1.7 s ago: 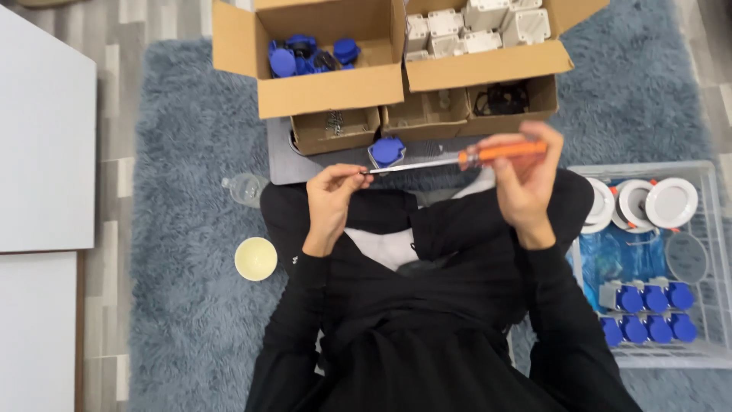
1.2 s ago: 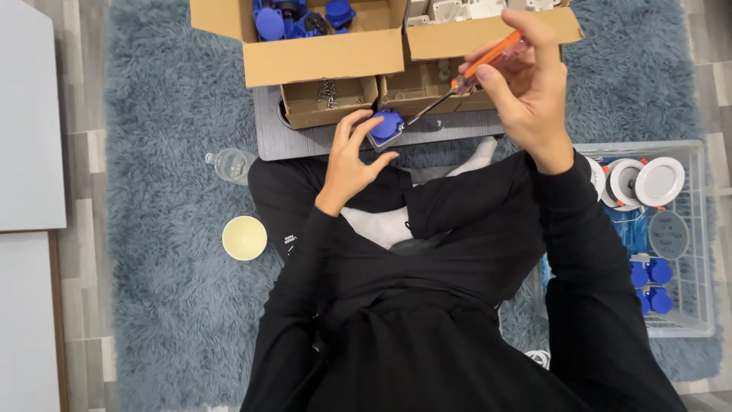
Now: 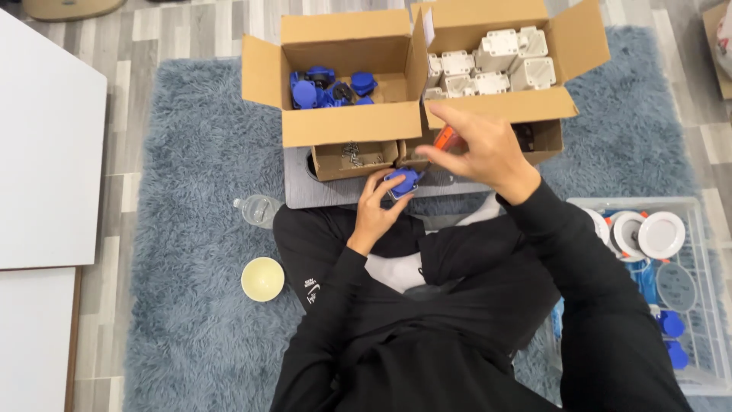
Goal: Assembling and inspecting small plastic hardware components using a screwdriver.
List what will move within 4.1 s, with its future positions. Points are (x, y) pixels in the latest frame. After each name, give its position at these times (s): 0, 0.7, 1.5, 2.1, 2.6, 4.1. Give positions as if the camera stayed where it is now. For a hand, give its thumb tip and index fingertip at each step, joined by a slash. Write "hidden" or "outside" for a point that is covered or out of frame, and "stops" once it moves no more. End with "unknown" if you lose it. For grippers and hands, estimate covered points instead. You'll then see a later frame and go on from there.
orange-handled screwdriver: (441, 142) (433, 141) (432, 147) (429, 155) (427, 152) (429, 158)
right hand: (423, 148)/(429, 104) (413, 145)/(418, 104) (427, 160)/(415, 115) (414, 165)/(408, 122) (419, 161)/(420, 126) (417, 165)/(420, 129)

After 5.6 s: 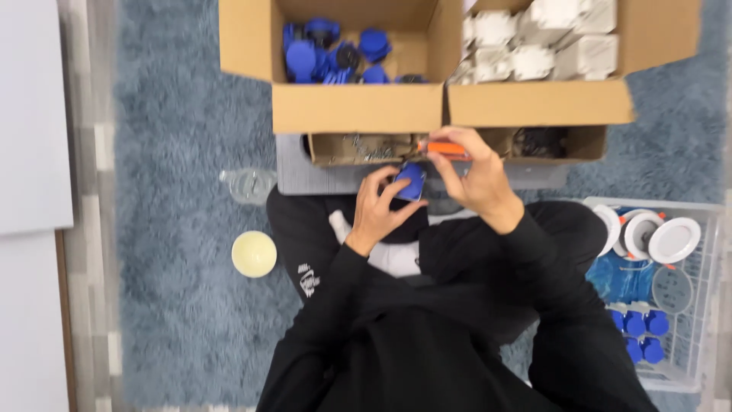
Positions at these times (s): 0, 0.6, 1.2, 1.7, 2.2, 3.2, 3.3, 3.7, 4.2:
orange-handled screwdriver: (430, 148) (506, 157) (512, 160) (512, 161) (516, 163) (511, 177) (502, 180) (488, 188) (473, 192)
small metal screw: hidden (395, 152) (394, 155) (392, 153) (393, 159) (436, 198) (435, 197) (436, 200) hidden
left hand: (423, 198)/(410, 179) (400, 161)/(391, 142) (384, 152)/(390, 149) (385, 148)/(388, 148) (396, 163)/(392, 158) (420, 202)/(420, 171) (423, 198)/(421, 170) (426, 194)/(420, 173) (424, 192)/(416, 173)
right hand: (427, 154)/(443, 133) (539, 156)/(580, 143) (541, 158)/(581, 145) (545, 160)/(586, 147) (555, 162)/(596, 145) (520, 179)/(574, 145) (510, 181)/(561, 143) (486, 193)/(517, 163) (467, 200)/(481, 171)

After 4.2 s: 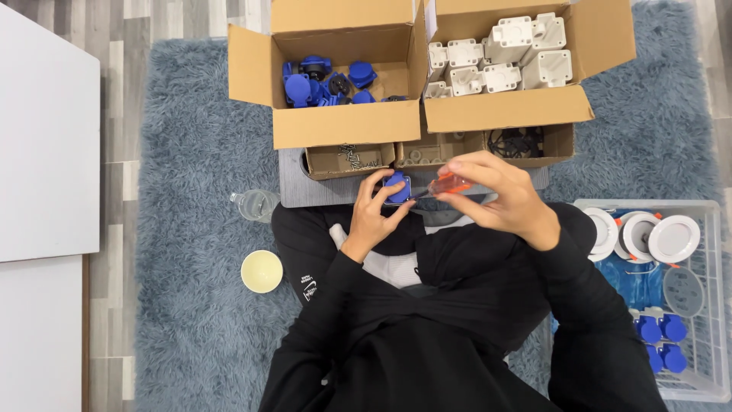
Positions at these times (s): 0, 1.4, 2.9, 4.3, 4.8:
orange-handled screwdriver: (444, 185) (430, 193) (431, 188) (433, 184) (438, 185)
right hand: (441, 195)/(446, 164) (440, 199)/(413, 170) (441, 197)/(413, 156) (429, 194)/(414, 158) (414, 185)/(420, 153)

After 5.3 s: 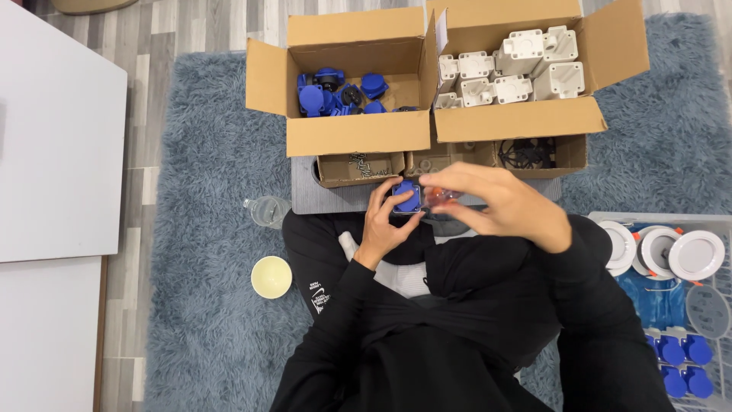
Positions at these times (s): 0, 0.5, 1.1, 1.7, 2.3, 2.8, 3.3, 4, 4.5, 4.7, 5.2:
orange-handled screwdriver: (437, 197) (434, 196) (453, 180) (419, 165) (473, 173) (474, 183) (480, 187) (465, 212) (413, 228) (370, 219) (356, 200)
small metal screw: hidden hidden hidden hidden (374, 178) (375, 192) (378, 198) (409, 232) hidden hidden hidden
left hand: (423, 212)/(413, 192) (422, 211)/(413, 192) (425, 212)/(414, 194) (423, 212)/(417, 193) (376, 190)/(363, 165) (376, 197)/(371, 185) (373, 199)/(374, 194) (410, 237)/(408, 225) (417, 237)/(418, 209) (386, 224)/(361, 194) (371, 203)/(330, 172)
right hand: (438, 208)/(418, 178) (439, 206)/(426, 180) (464, 186)/(503, 145) (428, 170)/(451, 153) (501, 173)/(539, 158) (505, 180)/(542, 165) (508, 188)/(547, 169) (475, 217)/(501, 172) (410, 239)/(417, 196) (418, 218)/(425, 186) (408, 215)/(411, 199)

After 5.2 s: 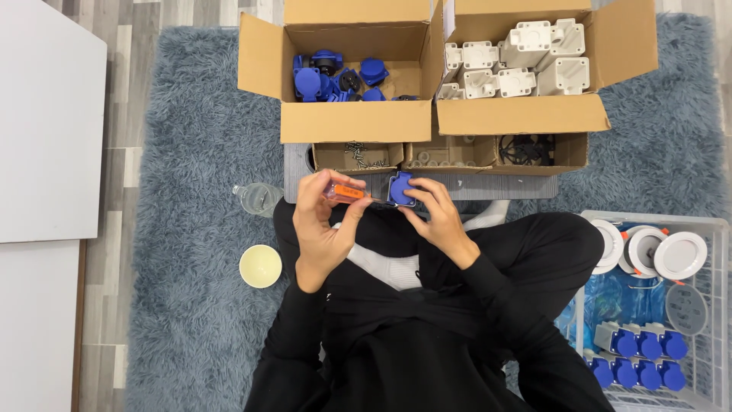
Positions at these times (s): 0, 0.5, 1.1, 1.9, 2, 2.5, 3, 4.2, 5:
orange-handled screwdriver: (352, 195) (366, 189) (362, 188) (379, 194) (379, 196) (378, 194) (387, 198) (428, 308) (420, 309)
left hand: (367, 197)/(326, 165) (380, 194)/(348, 160) (375, 189)/(343, 157) (402, 209)/(377, 173) (398, 207)/(378, 173) (394, 200)/(390, 174) (384, 199)/(396, 180) outside (424, 395)/(418, 402)

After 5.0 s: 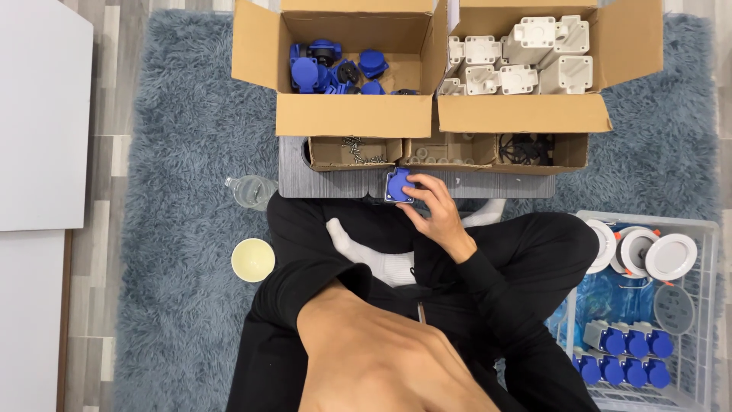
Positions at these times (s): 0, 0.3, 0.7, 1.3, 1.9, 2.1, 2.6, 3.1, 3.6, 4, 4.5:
orange-handled screwdriver: (421, 314) (427, 311) (428, 301) (352, 206) (347, 193) (349, 193) (389, 197) stops
left hand: (425, 403)/(418, 410) outside (444, 407)/outside (318, 222)/(328, 209) (338, 196)/(350, 184) (344, 199)/(355, 184) (416, 205)/(422, 179) (416, 206)/(420, 176) (409, 202)/(416, 179) (411, 205)/(418, 179) (402, 200)/(416, 178)

